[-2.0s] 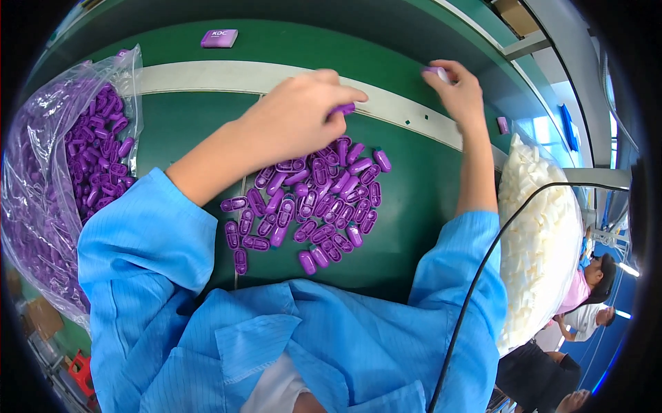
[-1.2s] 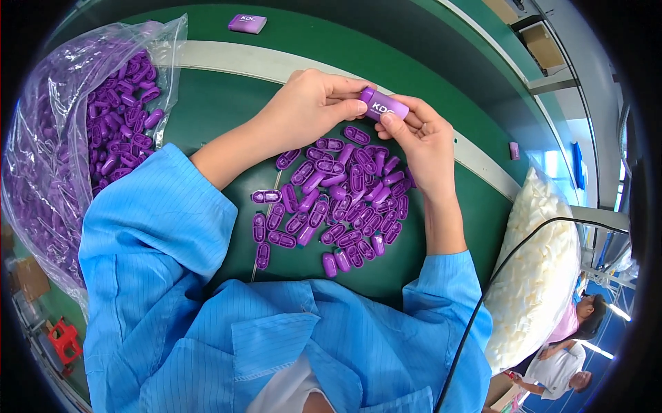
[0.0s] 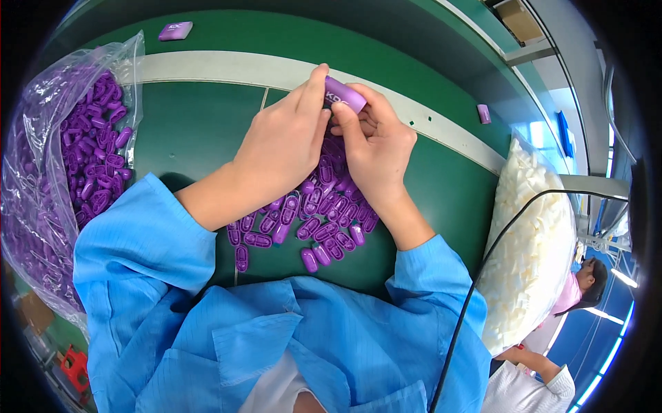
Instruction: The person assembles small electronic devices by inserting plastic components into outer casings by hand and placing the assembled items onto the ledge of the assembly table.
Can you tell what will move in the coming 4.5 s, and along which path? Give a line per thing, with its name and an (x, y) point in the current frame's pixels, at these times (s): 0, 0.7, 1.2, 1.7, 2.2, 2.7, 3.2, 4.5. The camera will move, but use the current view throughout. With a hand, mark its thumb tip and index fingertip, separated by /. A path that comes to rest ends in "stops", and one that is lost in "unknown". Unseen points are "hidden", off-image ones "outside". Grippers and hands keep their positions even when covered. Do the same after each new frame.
purple KDC casing: (344, 96) (252, 25) (201, 28) stops
purple KDC casing: (483, 114) (474, 103) (351, 97) (348, 99) (343, 101) (336, 98) (295, 124) (274, 35)
purple KDC casing: hidden hidden (497, 130) (497, 130) (497, 130) (497, 130) (497, 130) (483, 104)
small purple plastic cap: hidden (322, 126) (326, 105) (328, 86) (333, 94) (333, 86) (298, 121) hidden
left hand: (327, 111)/(325, 70) (261, 45)/(262, 26) (315, 117)/(322, 101) (325, 98)/(331, 79) (326, 108)/(330, 88) (319, 122)/(329, 76) (298, 43)/(344, 84) (267, 30)/(263, 21)
right hand: (337, 102)/(348, 84) (462, 99)/(474, 90) (353, 97)/(345, 90) (346, 103)/(343, 91) (344, 113)/(345, 93) (337, 105)/(345, 87) (324, 112)/(314, 125) (477, 100)/(491, 101)

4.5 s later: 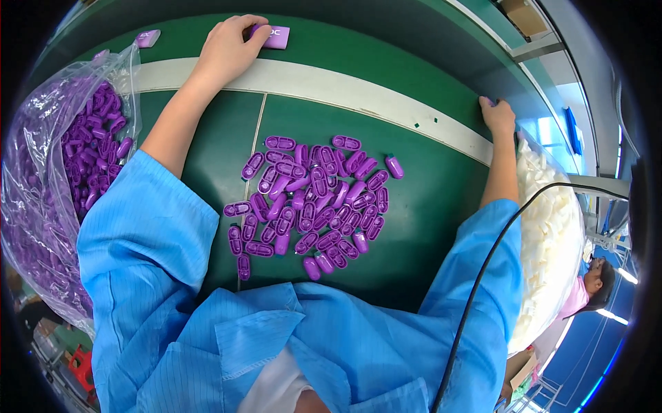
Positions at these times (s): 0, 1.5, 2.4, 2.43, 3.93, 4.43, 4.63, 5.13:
purple KDC casing: (272, 37) (148, 49) stops
purple KDC casing: (490, 102) (359, 96) (356, 109) (356, 109) (248, 37) stops
purple KDC casing: hidden (498, 128) (498, 128) (498, 128) (443, 86) (359, 109) stops
small purple plastic cap: (345, 142) (333, 90) (339, 98) (340, 99) hidden hidden hidden hidden
small purple plastic cap: hidden hidden hidden hidden hidden (325, 111) (336, 94) (333, 93)
left hand: (266, 31)/(262, 22) (335, 105)/(340, 93) (335, 116)/(338, 97) (336, 117)/(338, 97) (280, 84)/(290, 69) (315, 122)/(318, 108) (338, 106)/(340, 95) (335, 107)/(342, 95)
right hand: (484, 98)/(498, 99) (357, 109)/(353, 94) (358, 121)/(354, 102) (358, 122)/(355, 102) (444, 89)/(445, 82) (365, 109)/(357, 96) (365, 112)/(358, 99) (358, 117)/(358, 95)

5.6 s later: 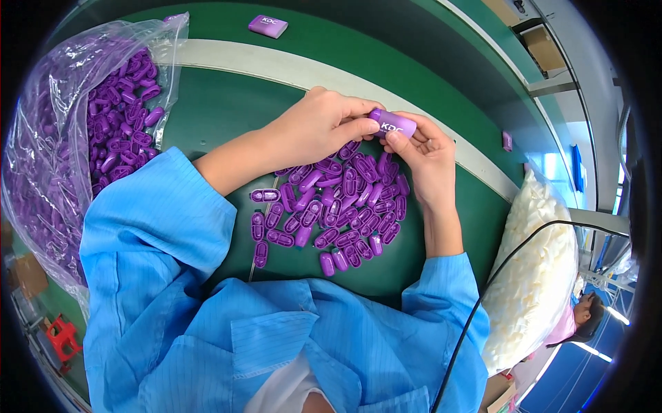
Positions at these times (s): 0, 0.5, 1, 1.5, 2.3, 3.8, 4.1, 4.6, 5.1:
purple KDC casing: (395, 125) (386, 118) (377, 90) (321, 44) (239, 27) stops
purple KDC casing: (507, 141) (507, 141) (507, 141) (507, 141) (399, 110) (382, 112) (386, 103) (338, 49) (262, 28)
purple KDC casing: (526, 168) (526, 168) (526, 168) (526, 168) (526, 168) (526, 168) (526, 168) (492, 127) (398, 117)
small purple plastic cap: (374, 116) (371, 108) (362, 78) hidden hidden hidden hidden hidden hidden
left hand: (375, 125)/(384, 119) (367, 119)/(374, 97) (362, 89)/(362, 74) (309, 46)/(304, 24) (374, 103)/(383, 85) (365, 120)/(369, 97) (370, 111)/(377, 85) (326, 58)/(332, 32) (344, 155)/(352, 130)
right hand: (388, 136)/(390, 114) (380, 126)/(389, 110) (386, 109)/(404, 90) (443, 107)/(444, 103) (413, 98)/(397, 106) (380, 124)/(388, 109) (384, 114)/(382, 101) (492, 125)/(509, 123) (389, 115)/(387, 106)

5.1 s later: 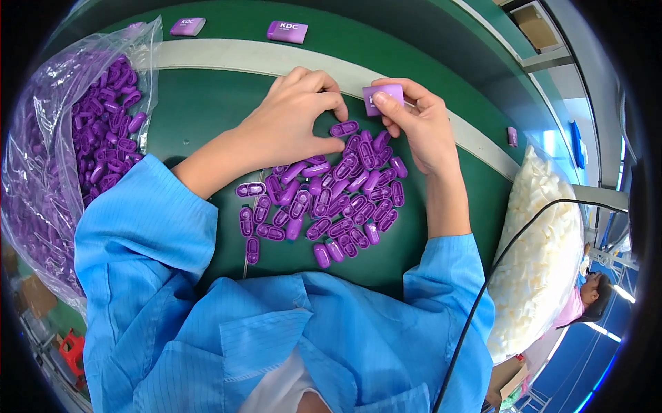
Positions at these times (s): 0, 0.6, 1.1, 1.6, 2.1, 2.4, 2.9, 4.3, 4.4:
purple KDC casing: (383, 99) (370, 97) (363, 99) (361, 93) (295, 26) stops
purple KDC casing: (512, 136) (512, 136) (512, 136) (512, 136) (496, 119) (469, 94) (397, 91) (382, 106) (381, 102)
small purple plastic cap: (343, 128) (346, 85) (345, 92) (345, 85) hidden hidden hidden hidden hidden
left hand: (333, 143)/(338, 118) (343, 98)/(348, 85) (344, 105)/(349, 85) (342, 96)/(346, 72) (351, 114)/(380, 96) (349, 179)/(365, 164) (348, 108)/(352, 100) (349, 96)/(361, 93) (344, 96)/(356, 95)
right hand: (375, 98)/(373, 89) (368, 104)/(364, 90) (362, 112)/(363, 92) (359, 101)/(366, 84) (489, 109)/(501, 105) (456, 90)/(469, 82) (405, 87)/(393, 82) (369, 116)/(377, 103) (391, 109)/(397, 98)

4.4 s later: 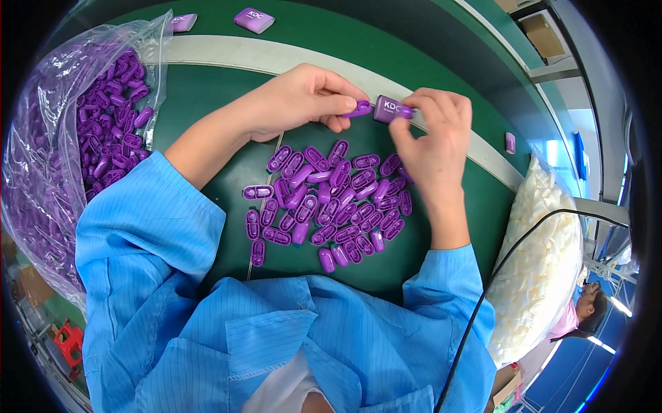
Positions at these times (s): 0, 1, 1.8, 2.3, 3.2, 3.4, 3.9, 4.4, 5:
purple KDC casing: (392, 109) (384, 105) (373, 110) (331, 34) (273, 16) stops
purple KDC casing: (510, 142) (510, 142) (510, 142) (483, 128) (409, 98) (385, 97) (386, 100) (383, 106) (384, 108)
small purple plastic cap: (358, 108) (363, 89) (367, 94) hidden hidden hidden hidden hidden hidden
small purple plastic cap: hidden hidden hidden hidden (363, 96) (358, 91) (358, 80) (362, 95) (360, 96)
left hand: (355, 101)/(366, 100) (356, 103)/(366, 87) (355, 119)/(367, 81) (324, 30)/(324, 25) (355, 107)/(354, 101) (357, 101)/(354, 93) (359, 96)/(369, 81) (358, 111)/(368, 92) (361, 99)/(369, 95)
right hand: (401, 116)/(407, 105) (379, 117)/(380, 97) (372, 122)/(384, 100) (455, 88)/(476, 79) (407, 98)/(398, 89) (387, 100)/(381, 85) (381, 107)/(380, 89) (378, 117)/(376, 94) (381, 112)/(376, 100)

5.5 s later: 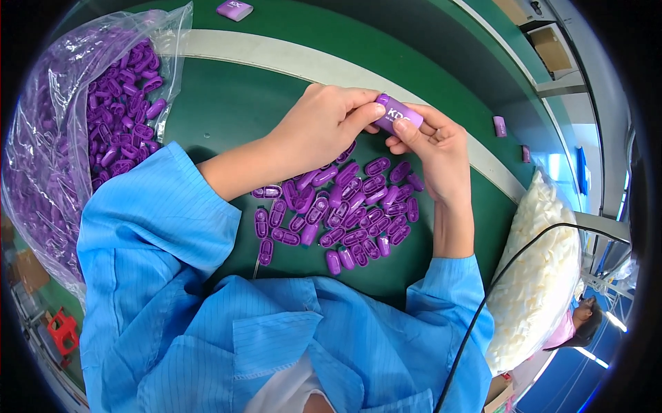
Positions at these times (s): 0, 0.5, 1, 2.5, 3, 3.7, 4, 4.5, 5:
purple KDC casing: (399, 116) (397, 118) (391, 121) (267, 13) stops
purple KDC casing: (500, 126) (500, 126) (500, 126) (394, 120) (404, 119) stops
small purple plastic cap: hidden hidden hidden hidden (351, 93) (380, 98) (384, 102) (384, 108) (383, 108)
small purple plastic cap: hidden hidden hidden (393, 100) (357, 134) (357, 134) (357, 134) (357, 134) hidden
left hand: (378, 110)/(382, 99) (374, 120)/(372, 101) (371, 121)/(375, 104) (370, 111)/(384, 98) (348, 100)/(360, 87) (374, 110)/(383, 92) (376, 112)/(386, 96) (377, 122)/(385, 104) (376, 125)/(388, 95)
right hand: (394, 124)/(391, 108) (388, 125)/(397, 107) (377, 130)/(388, 111) (397, 119)/(387, 109) (405, 113)/(395, 106) (395, 122)/(396, 106) (396, 126)/(398, 106) (397, 132)/(398, 110) (389, 127)/(395, 108)

